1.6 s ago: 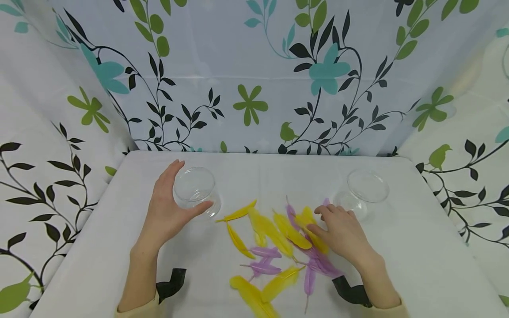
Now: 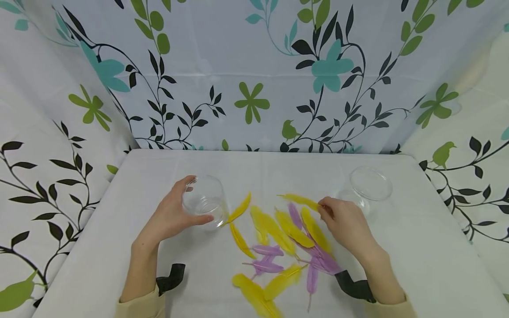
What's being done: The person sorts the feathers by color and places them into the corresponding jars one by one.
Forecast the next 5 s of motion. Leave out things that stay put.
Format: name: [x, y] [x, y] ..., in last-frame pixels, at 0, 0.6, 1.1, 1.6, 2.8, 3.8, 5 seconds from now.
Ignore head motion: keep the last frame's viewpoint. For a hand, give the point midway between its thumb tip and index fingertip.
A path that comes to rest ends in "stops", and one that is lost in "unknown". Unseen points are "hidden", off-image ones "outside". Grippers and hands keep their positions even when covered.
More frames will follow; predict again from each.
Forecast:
yellow feather: [301, 201] [238, 187] [211, 196] [215, 201] [211, 199] stops
right hand: [313, 210] [257, 189] [224, 193] [215, 197] [302, 206] [316, 239] [313, 228]

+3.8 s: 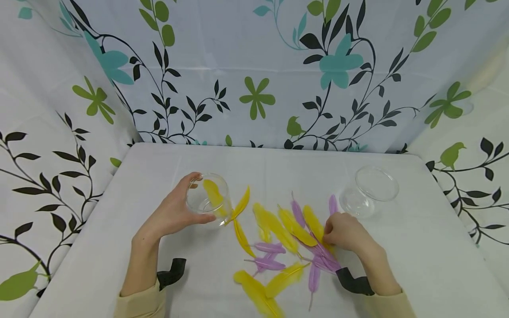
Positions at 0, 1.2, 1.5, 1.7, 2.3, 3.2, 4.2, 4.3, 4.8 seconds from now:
yellow feather: [317, 227] [313, 224] [309, 212] [303, 205] [248, 181] [204, 202] [211, 204] stops
right hand: [319, 238] [317, 227] [317, 215] [313, 204] [262, 175] [213, 189] [265, 196] [273, 202] [294, 223]

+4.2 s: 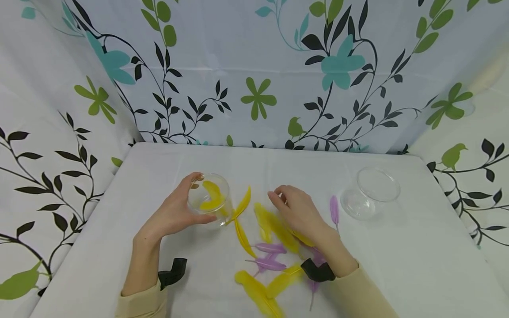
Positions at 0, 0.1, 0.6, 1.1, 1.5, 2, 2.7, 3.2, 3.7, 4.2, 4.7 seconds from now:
yellow feather: [301, 237] [301, 237] [301, 237] [295, 225] [295, 223] [292, 206] [273, 185] [241, 173] [214, 196] [212, 201] [210, 200]
right hand: [266, 197] [274, 203] [294, 224] [301, 240] [302, 239] [300, 221] [284, 195] [259, 183] [229, 197] [229, 197] [267, 206]

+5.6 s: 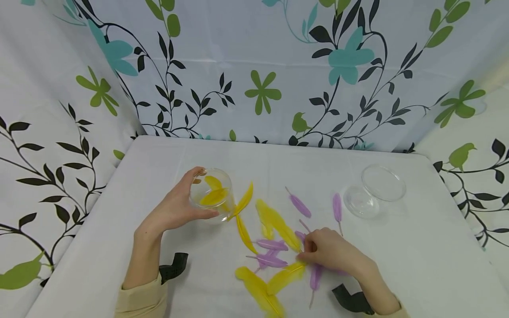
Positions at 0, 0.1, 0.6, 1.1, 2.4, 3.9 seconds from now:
yellow feather: [283, 230] [283, 230] [287, 215] [273, 183] [213, 192] [215, 196]
right hand: [299, 257] [300, 258] [303, 235] [296, 204] [228, 199] [270, 232]

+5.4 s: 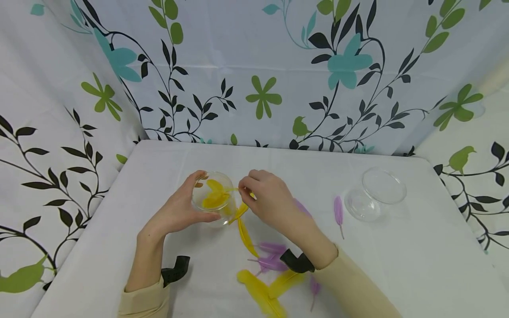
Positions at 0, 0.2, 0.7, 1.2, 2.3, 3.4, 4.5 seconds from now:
slender yellow feather: [246, 238] [246, 238] [246, 238] [246, 238] [244, 232] [255, 209] [224, 193]
right hand: [238, 192] [228, 195] [216, 200] [239, 198] [250, 250] [260, 223] [232, 198]

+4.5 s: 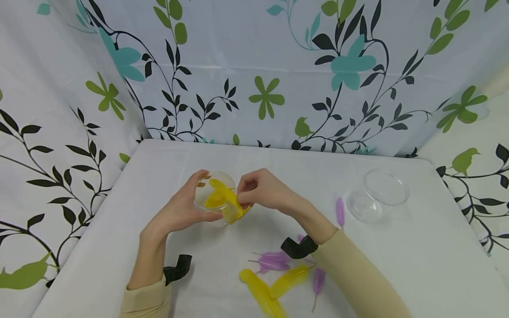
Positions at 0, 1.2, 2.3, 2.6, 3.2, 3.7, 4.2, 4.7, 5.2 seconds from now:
slender yellow feather: [243, 210] [246, 205] [262, 196] [267, 181] [234, 179] [221, 194] [216, 192] hidden hidden
right hand: [235, 197] [250, 189] [268, 182] [274, 168] [241, 166] [220, 189] [250, 185] [290, 229] [296, 274]

